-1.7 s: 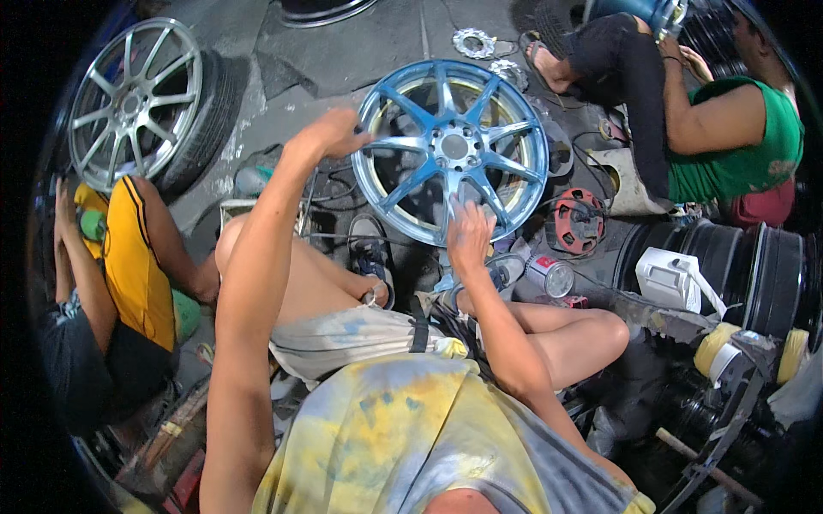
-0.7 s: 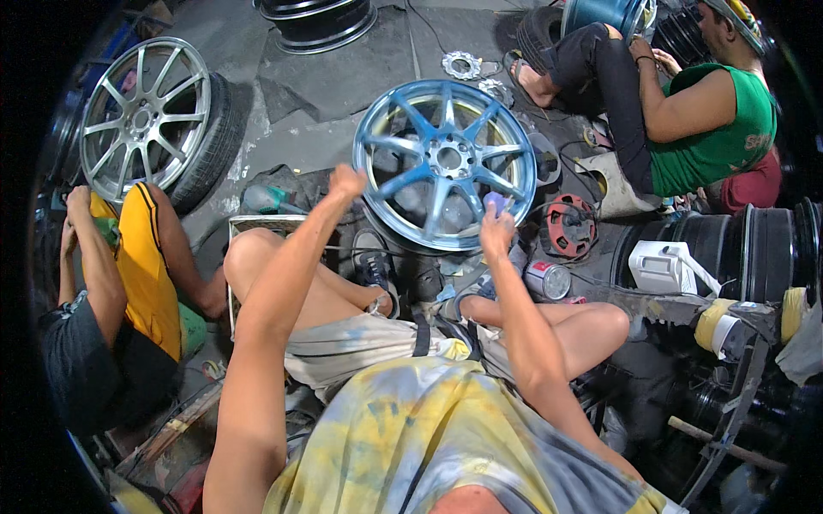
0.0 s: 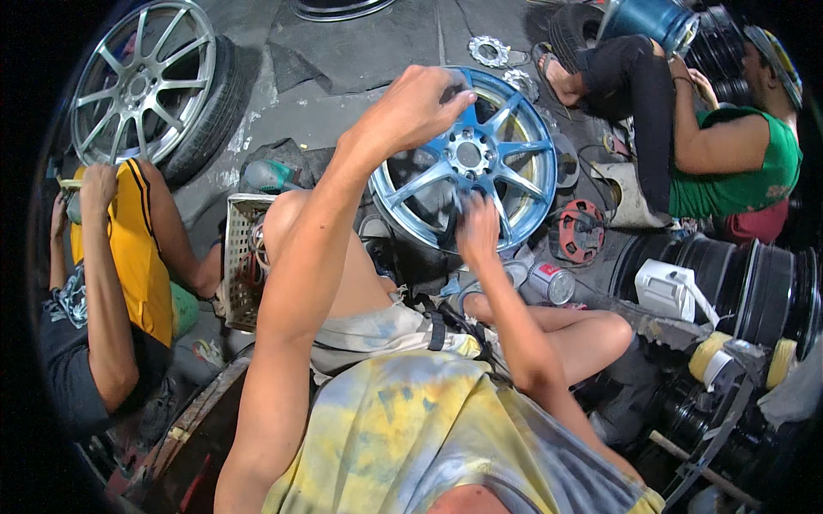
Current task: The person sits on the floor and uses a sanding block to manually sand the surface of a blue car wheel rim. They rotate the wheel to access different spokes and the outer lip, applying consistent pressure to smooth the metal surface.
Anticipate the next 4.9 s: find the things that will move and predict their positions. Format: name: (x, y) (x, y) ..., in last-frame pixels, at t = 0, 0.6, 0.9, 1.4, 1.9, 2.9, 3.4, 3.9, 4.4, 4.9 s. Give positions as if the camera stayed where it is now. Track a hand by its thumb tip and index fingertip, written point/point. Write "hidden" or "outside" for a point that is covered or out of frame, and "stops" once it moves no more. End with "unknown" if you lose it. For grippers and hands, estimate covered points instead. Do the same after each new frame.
small purple-blue sanding pad: (465, 200) (469, 186) (471, 180) (469, 190) (463, 212) (463, 183) (468, 188) (459, 220) (463, 207) (450, 227)
left hand: (472, 95)/(459, 89) (451, 78)/(436, 73) (448, 78)/(434, 73) (449, 85)/(434, 79) (439, 88)/(424, 82) (439, 111)/(423, 106) (421, 185)/(447, 163) (426, 190)/(456, 171) (419, 195)/(438, 166) (406, 186)/(402, 182)
right hand: (468, 214)/(462, 193) (480, 198)/(476, 185) (474, 191)/(471, 179) (471, 200)/(466, 187) (469, 227)/(464, 207) (466, 194)/(460, 178) (466, 211)/(460, 192) (457, 224)/(461, 208) (461, 224)/(461, 200) (461, 241)/(451, 218)

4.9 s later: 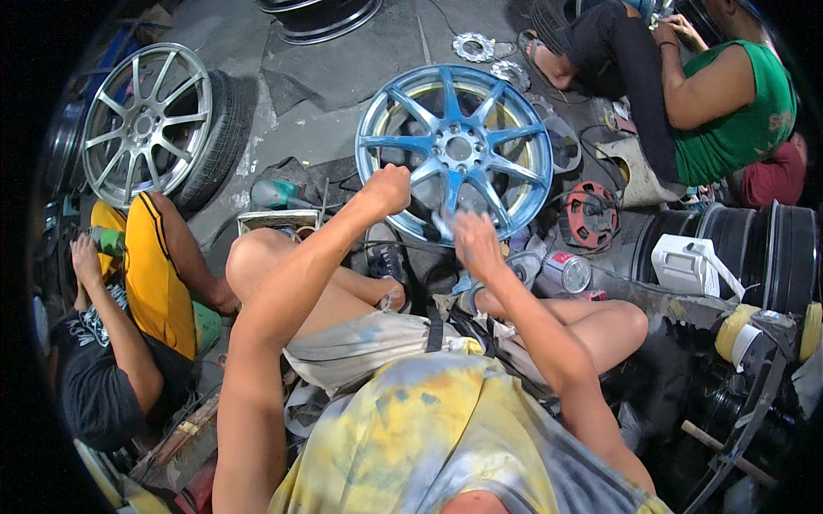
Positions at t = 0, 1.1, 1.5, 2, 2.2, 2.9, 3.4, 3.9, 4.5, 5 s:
small purple-blue sanding pad: (446, 222) (472, 244) (488, 243) (474, 233) (475, 235) (490, 241) (491, 239) (514, 229) (497, 229) (473, 240)
left hand: (398, 188)/(396, 184) (418, 185)/(399, 180) (414, 192)/(402, 183) (421, 155)/(405, 152) (417, 139)/(395, 142) (408, 131)/(387, 131) (414, 128)/(394, 128) (400, 128)/(384, 125) (399, 120)/(385, 119) (405, 120)/(393, 116)
right hand: (460, 236)/(447, 213) (498, 255)/(480, 242) (499, 255)/(480, 237) (485, 249)/(472, 233) (479, 250)/(473, 235) (500, 252)/(486, 237) (502, 249)/(492, 239) (512, 239)/(508, 234) (500, 234)/(500, 232) (480, 250)/(474, 242)

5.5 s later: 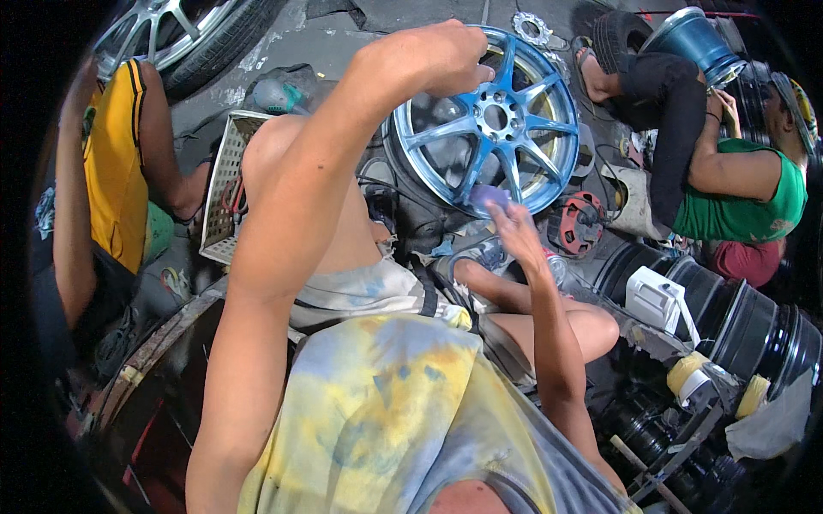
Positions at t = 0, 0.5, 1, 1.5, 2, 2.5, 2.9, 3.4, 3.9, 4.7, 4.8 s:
small purple-blue sanding pad: (487, 199) (476, 212) (483, 218) (481, 205) (538, 194) (539, 152) (498, 156) (491, 160) (492, 172) (499, 137) (509, 158)
left hand: (486, 72)/(464, 62) (483, 70)/(463, 61) (502, 80)/(482, 69) (483, 79)/(472, 59) (423, 87)/(398, 78) (400, 96)/(386, 93) (583, 82)/(564, 71) (580, 68)/(558, 57) (561, 58)/(534, 50) (560, 71)/(540, 65) (553, 62)/(534, 56)
right hand: (488, 207)/(487, 207) (493, 225)/(477, 205) (491, 230)/(479, 214) (490, 211)/(486, 207) (533, 195)/(526, 188) (537, 155)/(536, 153) (497, 173)/(498, 146) (485, 176)/(490, 150) (487, 191)/(491, 161) (494, 150)/(495, 125) (499, 165)/(497, 142)

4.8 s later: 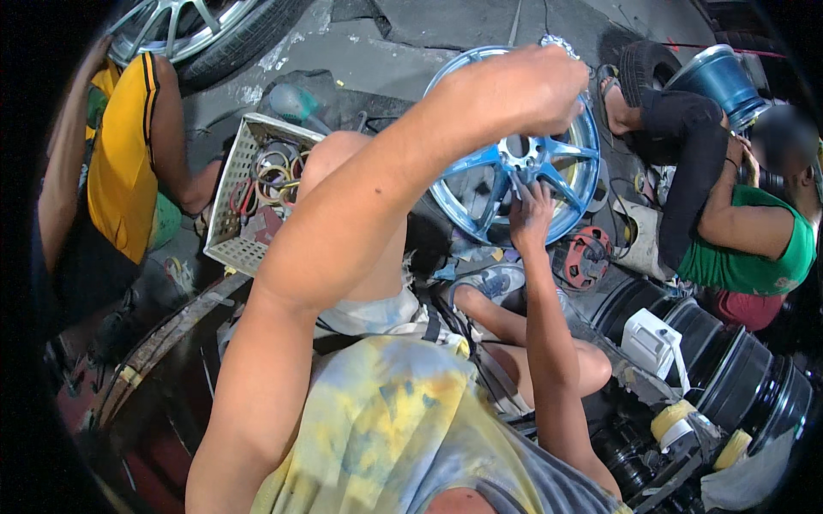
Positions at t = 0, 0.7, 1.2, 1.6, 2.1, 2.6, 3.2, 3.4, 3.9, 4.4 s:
small purple-blue sanding pad: (522, 188) (498, 179) (490, 201) (484, 196) (490, 217) (474, 228) (506, 177) (489, 217) (506, 179) (502, 197)
left hand: (578, 104)/(558, 94) (578, 109)/(557, 97) (545, 101)/(556, 88) (550, 94)/(550, 83) (569, 114)/(543, 105) (554, 109)/(534, 93) (550, 119)/(532, 105) (550, 116)/(532, 102) (549, 128)/(527, 114) (442, 118)/(417, 104)
right hand: (512, 194)/(512, 170) (509, 199)/(506, 187) (495, 211)/(489, 203) (498, 211)/(496, 202) (491, 236)/(497, 206) (475, 245)/(484, 217) (492, 197)/(507, 176) (479, 226)/(496, 206) (494, 193)/(504, 178) (498, 204)/(493, 200)

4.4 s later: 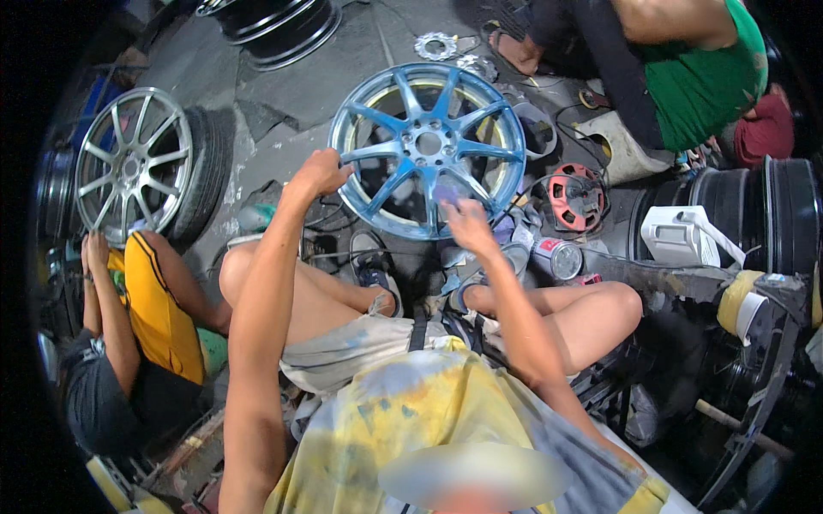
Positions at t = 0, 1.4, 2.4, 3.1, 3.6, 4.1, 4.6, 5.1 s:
small purple-blue sanding pad: (447, 194) (449, 169) (488, 178) (481, 181) (461, 171) (437, 171) (441, 222) (435, 188)
left hand: (353, 166)/(334, 167) (385, 75)/(381, 69) (443, 202)/(432, 176) (442, 204)/(438, 173) (446, 283)/(431, 270) (444, 293)/(440, 286) (459, 300)/(458, 290) (472, 327)/(474, 309)
right hand: (445, 202)/(444, 202) (454, 185)/(447, 173) (486, 185)/(487, 180) (479, 197)/(476, 175) (465, 190)/(456, 166) (437, 197)/(431, 173) (443, 234)/(431, 216) (450, 201)/(444, 193)

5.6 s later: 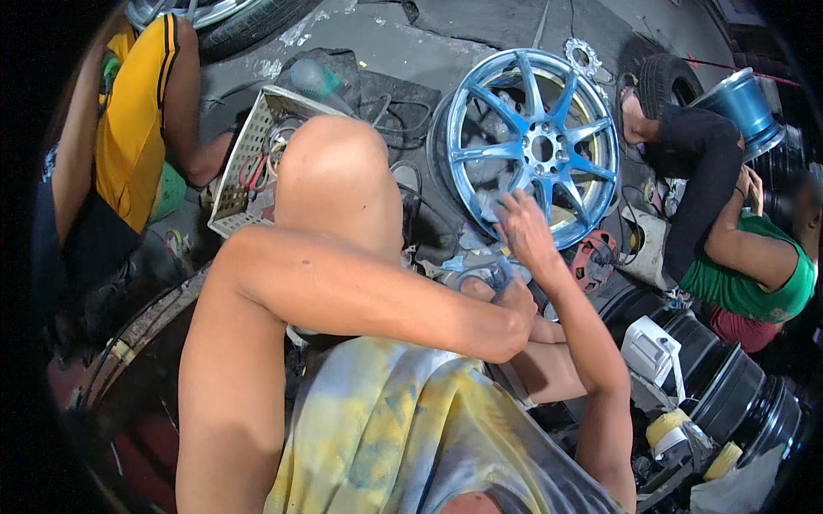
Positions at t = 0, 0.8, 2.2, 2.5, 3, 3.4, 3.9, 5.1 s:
small purple-blue sanding pad: (492, 206) (502, 197) (516, 225) (513, 197) (499, 216) (498, 210) (518, 189) (589, 190)
right hand: (501, 226)/(500, 213) (503, 218)/(506, 211) (511, 242)/(514, 212) (504, 218)/(512, 190) (496, 215)/(503, 203) (491, 211)/(504, 195) (511, 195)/(517, 182) (584, 190)/(581, 186)

